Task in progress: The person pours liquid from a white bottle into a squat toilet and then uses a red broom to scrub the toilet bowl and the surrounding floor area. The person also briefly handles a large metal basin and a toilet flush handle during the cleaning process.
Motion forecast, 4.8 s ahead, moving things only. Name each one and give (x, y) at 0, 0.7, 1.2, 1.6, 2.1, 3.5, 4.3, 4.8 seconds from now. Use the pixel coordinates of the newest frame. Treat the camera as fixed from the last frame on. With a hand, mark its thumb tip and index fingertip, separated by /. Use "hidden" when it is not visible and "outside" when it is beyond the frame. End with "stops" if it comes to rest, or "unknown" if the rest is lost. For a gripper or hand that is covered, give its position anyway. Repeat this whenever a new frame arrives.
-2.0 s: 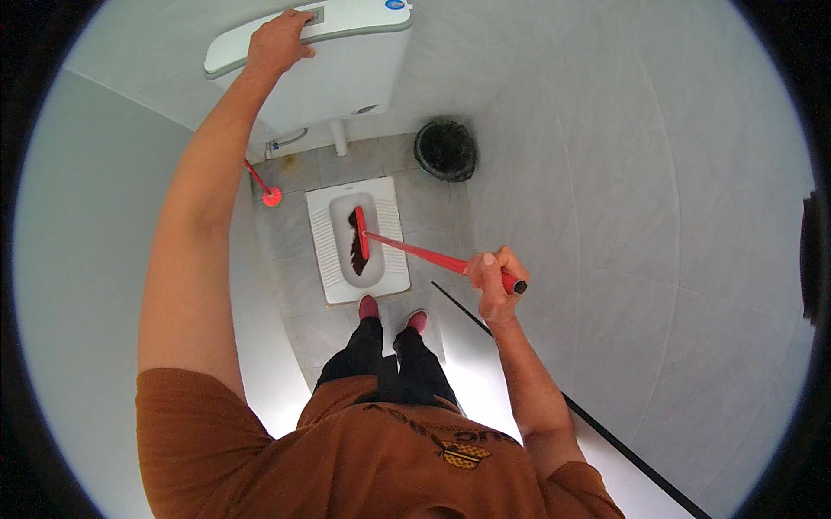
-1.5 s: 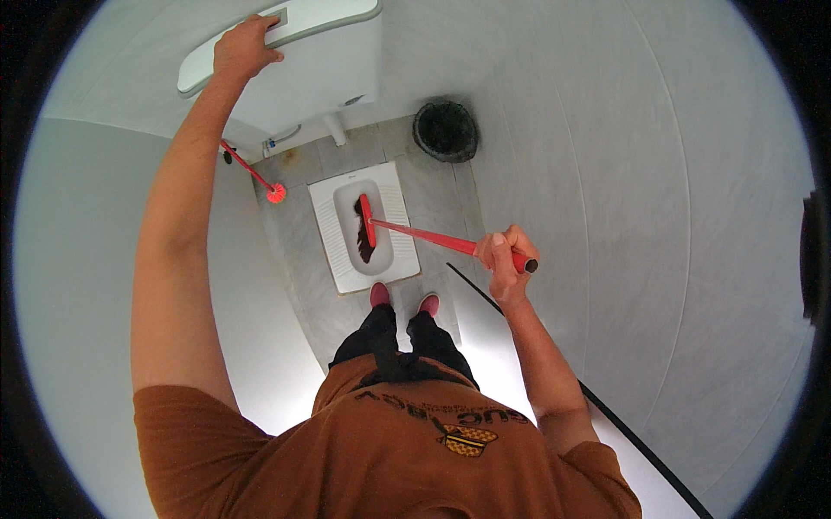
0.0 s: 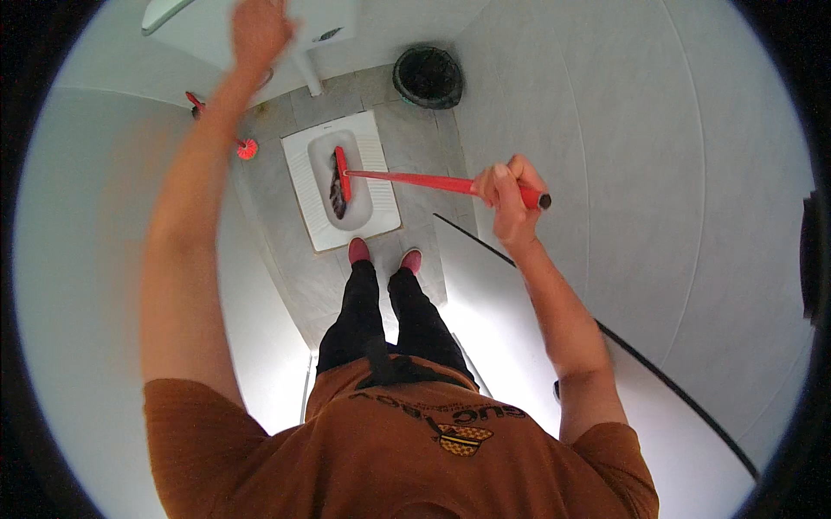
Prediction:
red broom: (409, 179) (396, 227) (389, 248) (425, 250) (409, 228) (408, 183) (405, 242) (432, 339)
left hand: (289, 30)/outside (405, 208)/(406, 204) (407, 219)/(408, 213) (511, 254)/(517, 239) (500, 234)/(506, 223) (447, 164)/(447, 153) (369, 224)/(362, 195) (330, 214)/(332, 235)
right hand: (498, 164)/(507, 189) (462, 264)/(483, 279) (426, 325)/(442, 331) (700, 417)/(678, 432) (673, 427)/(648, 434) (570, 366)/(564, 374) (622, 367)/(591, 355) unknown

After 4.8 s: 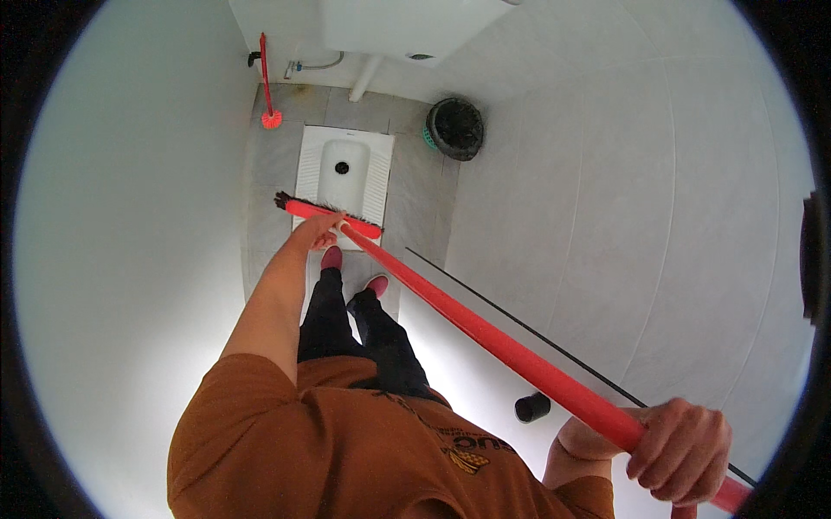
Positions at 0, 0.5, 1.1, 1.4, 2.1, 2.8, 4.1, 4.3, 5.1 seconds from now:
red broom: (467, 320) (468, 336) (469, 281) (472, 277) (495, 260) (393, 217) (390, 191) (396, 208) (406, 247)
left hand: (344, 207)/(337, 228) (342, 206)/(347, 221) (322, 186)/(336, 196) (312, 184)/(330, 189) (330, 193)/(343, 201) (337, 195)/(339, 173) (392, 181)/(396, 176) (400, 209)/(404, 202) (413, 246)/(416, 244)
right hand: outside/(674, 493) outside (740, 449)/(707, 445) (733, 415)/(702, 419) (699, 309)/(669, 319) (545, 267)/(531, 286) (550, 358)/(552, 362) (516, 340)/(518, 347) (601, 420)/(598, 416)

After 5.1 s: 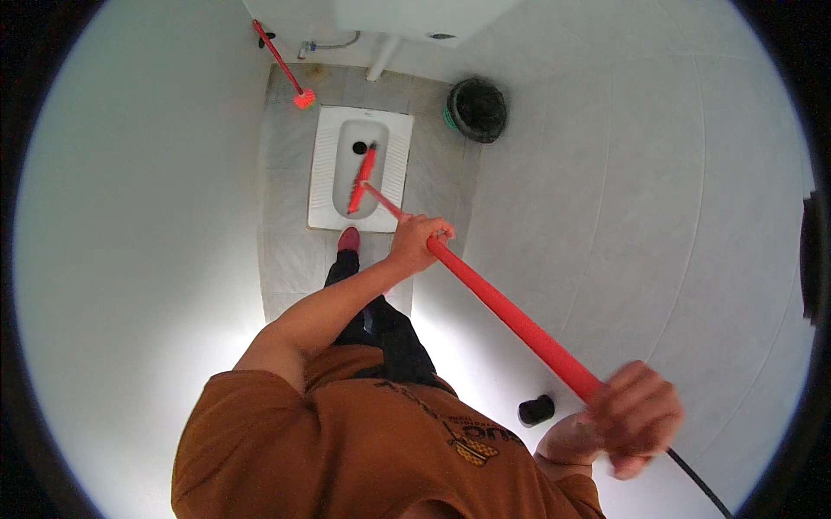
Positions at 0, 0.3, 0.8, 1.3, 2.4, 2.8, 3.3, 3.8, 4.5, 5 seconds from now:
red broom: (439, 249) (413, 286) (430, 335) (468, 321) (410, 351) (407, 370) (442, 289) (429, 236) (425, 242) (462, 232)
left hand: (440, 240)/(442, 237) (396, 253)/(398, 252) (401, 289)/(403, 288) (445, 270)/(446, 266) (395, 289)/(395, 285) (389, 313)/(389, 309) (444, 247)/(441, 240) (423, 219)/(425, 215) (417, 228)/(420, 227) (439, 93)/(452, 57)
right hand: (627, 447)/(622, 434) (558, 408)/(575, 403) (584, 436)/(583, 434) (605, 465)/(602, 455) (492, 467)/(510, 454) (520, 468)/(529, 455) (527, 453)/(537, 446) (489, 339)/(492, 350) (513, 326)/(515, 340) (563, 270)/(559, 289)

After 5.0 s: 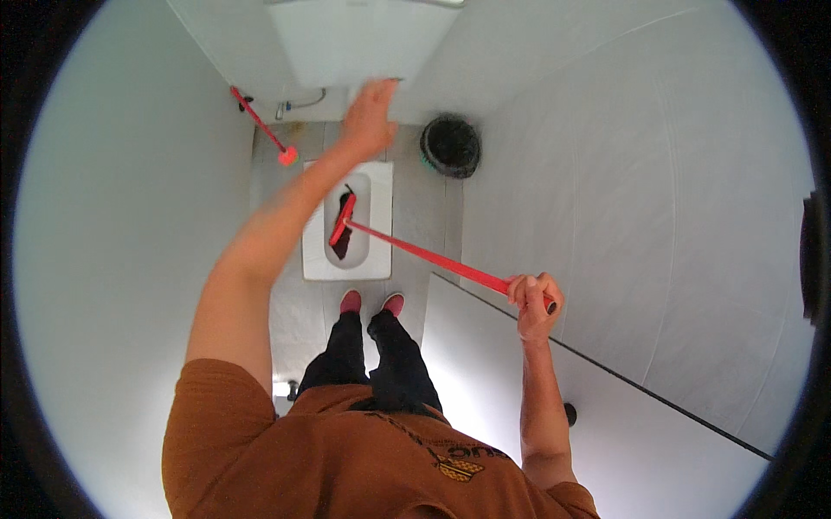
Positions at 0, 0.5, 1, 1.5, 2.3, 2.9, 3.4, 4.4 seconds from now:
red broom: (418, 250) (447, 225) (439, 173) (414, 128) (411, 109) (366, 184) (308, 326) (297, 375)
left hand: (388, 123)/(392, 86) (350, 10)/outside (356, 12)/outside (383, 13)/outside (388, 18)/outside (402, 178)/(389, 175) (321, 286)/(318, 291) (313, 337)/(304, 334)
right hand: (533, 272)/(534, 295) (541, 257)/(544, 279) (528, 179)/(539, 202) (491, 110)/(507, 127) (455, 104)/(462, 111) outside (305, 311)/(327, 281) (271, 399)/(276, 389)

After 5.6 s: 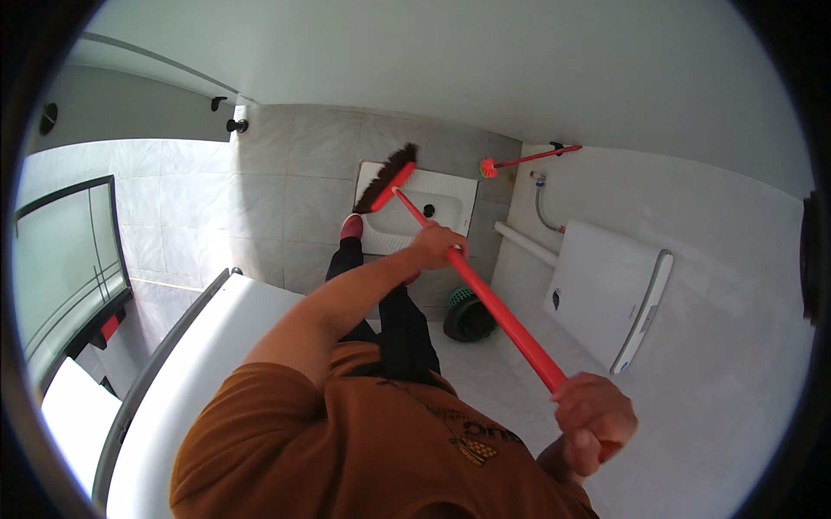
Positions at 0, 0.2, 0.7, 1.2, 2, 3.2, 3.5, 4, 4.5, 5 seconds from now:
red broom: (457, 259) (477, 285) (489, 296) (510, 311) (508, 353) (453, 326) (445, 324) (409, 299) (488, 295) (533, 366)
left hand: (459, 262)/(463, 252) (465, 277)/(471, 269) (471, 283)/(476, 279) (490, 292)/(493, 287) (483, 325)/(487, 322) (440, 289)/(441, 286) (438, 285)/(443, 281) (412, 272)/(414, 268) (472, 265)/(477, 261) (503, 344)/(510, 343)
right hand: (584, 424)/(587, 436) (634, 462)/(634, 466) (592, 451)/(599, 451) (578, 427)/(579, 435) (578, 474)/(586, 468) (536, 445)/(554, 444) (576, 464)/(581, 461) (509, 430)/(514, 438) (574, 436)/(571, 436) (606, 488)/(607, 485)

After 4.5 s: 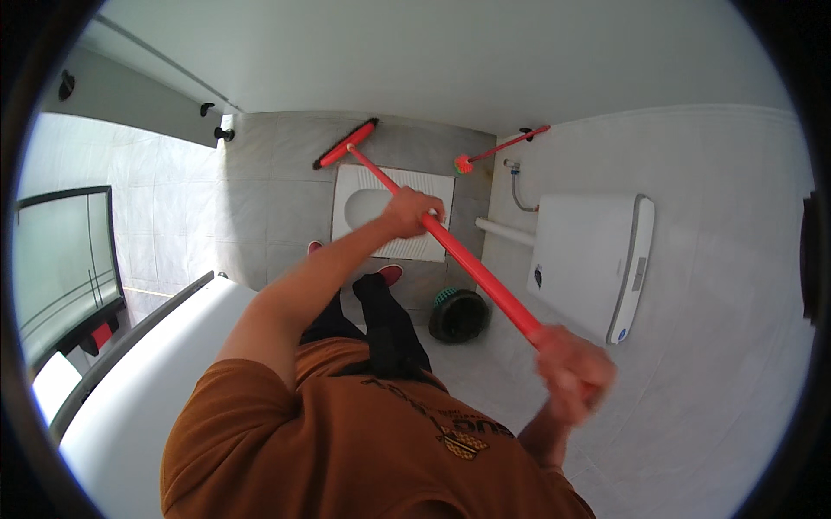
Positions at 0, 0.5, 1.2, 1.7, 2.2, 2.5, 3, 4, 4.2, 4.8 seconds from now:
red broom: (435, 228) (502, 315) (491, 308) (495, 301) (471, 295) (395, 307) (500, 323) (436, 264) (432, 258) (446, 250)
left hand: (432, 224)/(436, 219) (477, 311)/(484, 309) (482, 299)/(487, 294) (485, 293)/(490, 290) (452, 279)/(456, 275) (377, 288)/(379, 287) (478, 320)/(486, 314) (456, 261)/(462, 252) (452, 254)/(459, 246) (464, 242)/(469, 236)
right hand: (555, 371)/(551, 374) (619, 453)/(620, 452) (637, 451)/(627, 448) (620, 444)/(617, 435) (600, 431)/(609, 420) (508, 371)/(518, 377) (618, 436)/(611, 444) (619, 272)/(637, 265) stops

